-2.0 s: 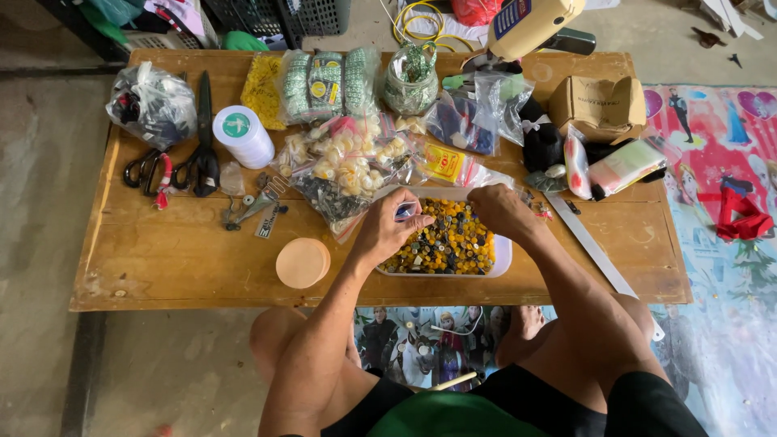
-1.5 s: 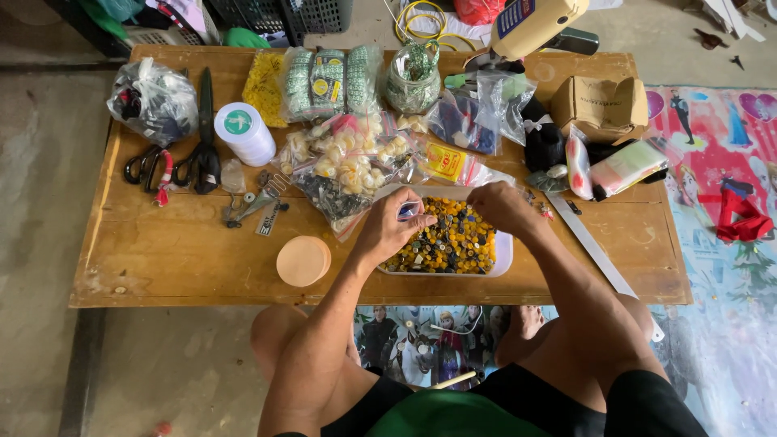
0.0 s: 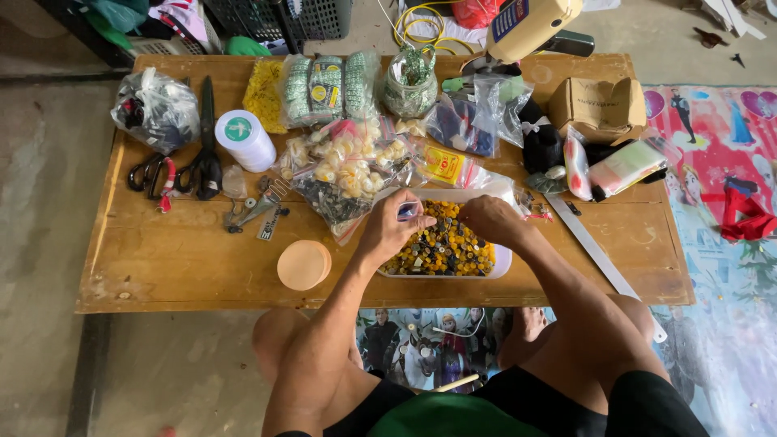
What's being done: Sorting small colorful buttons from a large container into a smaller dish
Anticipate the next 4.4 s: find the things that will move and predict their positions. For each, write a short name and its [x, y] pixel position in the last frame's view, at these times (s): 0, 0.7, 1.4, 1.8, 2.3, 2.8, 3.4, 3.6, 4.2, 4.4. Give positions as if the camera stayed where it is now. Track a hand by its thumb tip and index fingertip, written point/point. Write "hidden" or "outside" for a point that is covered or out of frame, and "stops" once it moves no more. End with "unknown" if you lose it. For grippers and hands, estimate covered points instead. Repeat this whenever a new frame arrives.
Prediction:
small clear zip bag of dark blue buttons: [409, 211] [408, 215] [408, 215] [410, 216] [434, 230] [431, 226] [417, 219] stops
left hand: [434, 222]/[420, 214] [433, 225]/[419, 218] [436, 224]/[422, 218] [437, 225]/[424, 219] [461, 245]/[447, 238] [454, 241]/[439, 232] [445, 230]/[427, 224] stops
right hand: [460, 219]/[457, 219] [458, 220]/[462, 220] [459, 224]/[460, 225] [454, 218]/[456, 220] [440, 229]/[436, 224] [444, 223]/[438, 221] [472, 228]/[476, 230] [477, 226]/[481, 226] [482, 228]/[486, 231] [473, 224]/[475, 223]

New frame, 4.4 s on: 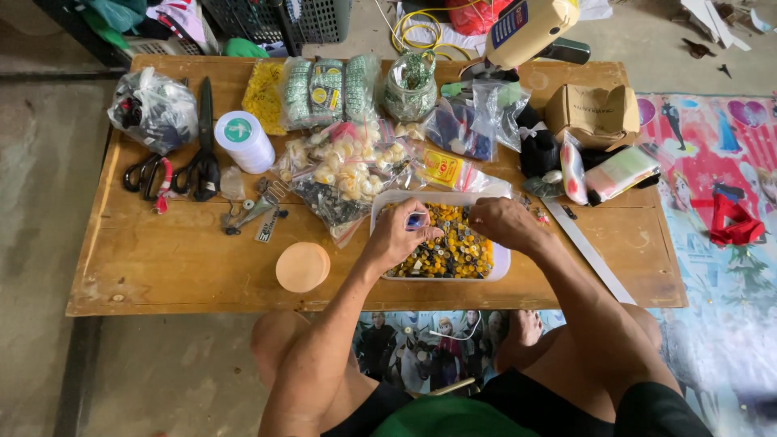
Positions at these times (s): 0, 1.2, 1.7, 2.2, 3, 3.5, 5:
small clear zip bag of dark blue buttons: [416, 221] [422, 224] [409, 217] [408, 217] [408, 216] [407, 215] [398, 211]
left hand: [442, 232]/[426, 226] [445, 239]/[433, 228] [436, 229]/[423, 219] [435, 225]/[421, 218] [435, 224]/[420, 218] [433, 223]/[419, 218] [423, 215]/[412, 212]
right hand: [471, 227]/[473, 226] [457, 217]/[452, 212] [451, 254]/[428, 259] [461, 260]/[447, 265] [478, 245]/[459, 247] [437, 260]/[415, 261] [439, 231]/[427, 228]

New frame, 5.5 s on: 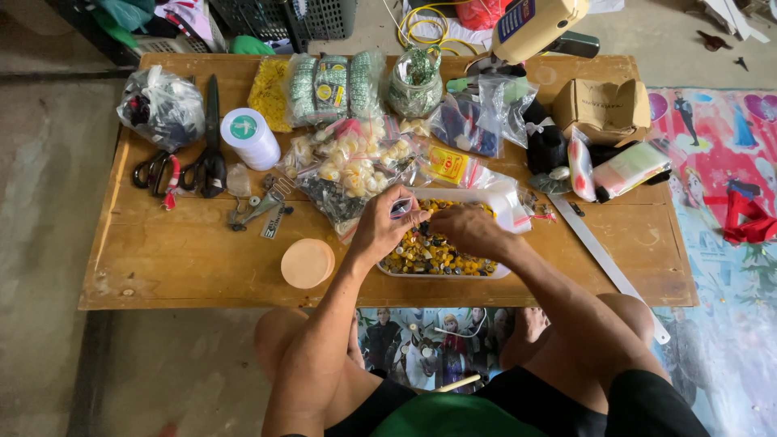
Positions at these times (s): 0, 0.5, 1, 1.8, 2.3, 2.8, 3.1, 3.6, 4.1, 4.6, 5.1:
left hand: [428, 211]/[416, 209] [426, 210]/[413, 209] [422, 208]/[409, 206] [416, 207]/[405, 205] [417, 209]/[406, 205] [438, 230]/[422, 221] [426, 214]/[413, 208] [415, 213]/[400, 206] stops
right hand: [439, 227]/[428, 235] [447, 226]/[430, 229] [435, 233]/[423, 235] [424, 224]/[422, 219] [426, 232]/[426, 229] [428, 206]/[425, 206] [430, 197]/[429, 195] [428, 218]/[427, 216] [423, 222]/[420, 218] [428, 226]/[425, 220] [420, 227]/[422, 220]

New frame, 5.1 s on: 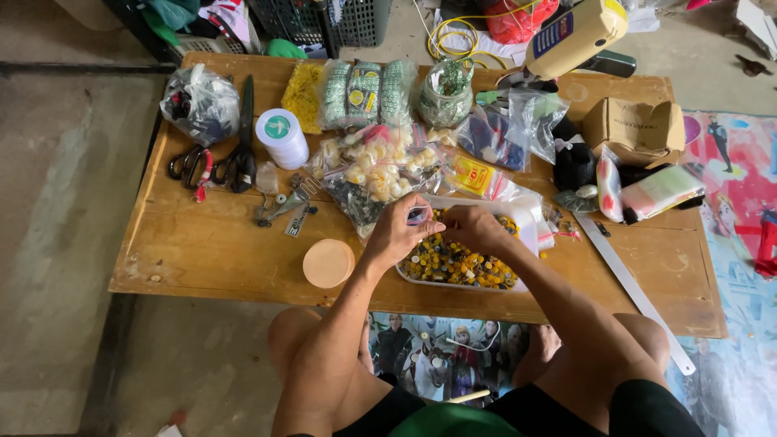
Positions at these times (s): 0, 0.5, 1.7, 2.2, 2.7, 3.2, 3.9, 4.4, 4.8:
small clear zip bag of dark blue buttons: [419, 215] [428, 220] [443, 227] [421, 217] stops
left hand: [442, 226]/[430, 219] [452, 232]/[440, 223] [465, 244]/[453, 234] [446, 226]/[434, 217] stops
right hand: [442, 236]/[445, 229] [463, 222]/[459, 215] [459, 220]/[454, 215] [443, 248]/[443, 243] [448, 242]/[448, 235] [455, 223]/[454, 224] [444, 255]/[440, 250] [435, 268]/[434, 267] [433, 270]/[435, 267]

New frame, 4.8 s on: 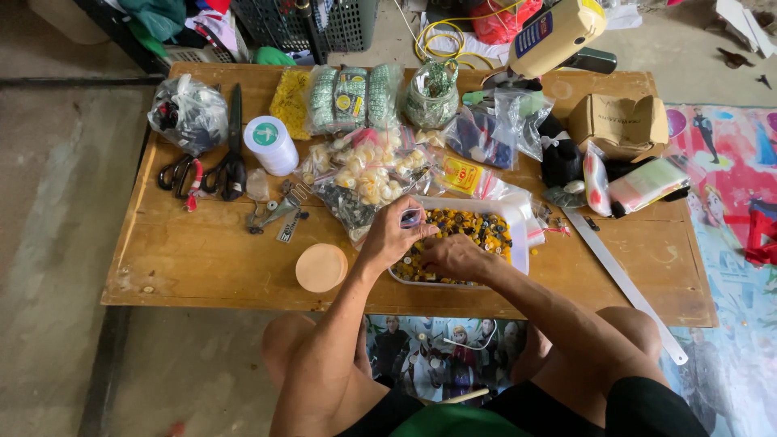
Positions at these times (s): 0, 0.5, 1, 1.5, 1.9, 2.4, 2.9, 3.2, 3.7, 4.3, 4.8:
right hand: [427, 270]/[428, 267] [442, 224]/[441, 220] [443, 236]/[440, 228] [437, 235]/[439, 229] [448, 238]/[438, 241] [431, 232]/[422, 228] [435, 232]/[430, 229] [438, 224]/[428, 223] [439, 218]/[426, 214] [433, 222]/[438, 214] [436, 225]/[437, 221]

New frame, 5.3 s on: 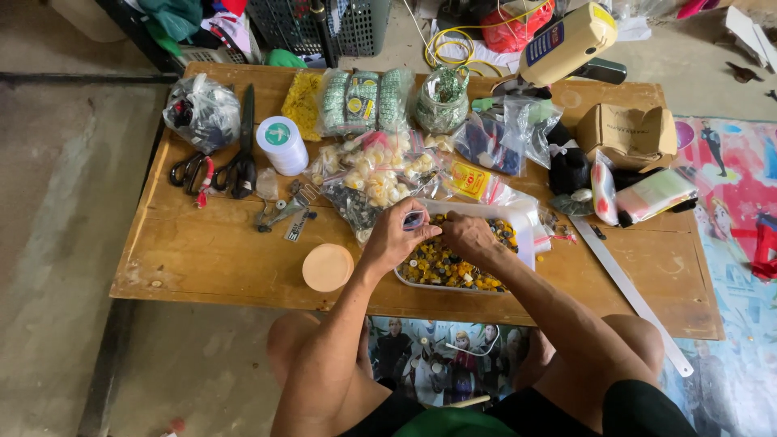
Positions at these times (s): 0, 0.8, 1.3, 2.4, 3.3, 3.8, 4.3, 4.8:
small clear zip bag of dark blue buttons: [414, 220] [441, 235] [424, 222] stops
left hand: [440, 231]/[428, 223] [466, 252]/[447, 240] [449, 233]/[436, 225] stops
right hand: [442, 239]/[450, 237] [448, 231]/[444, 224] [470, 226]/[469, 224] [471, 230]/[471, 225] [470, 230]/[466, 226] [465, 232]/[461, 230] [482, 234]/[486, 235] [481, 255]/[477, 255]

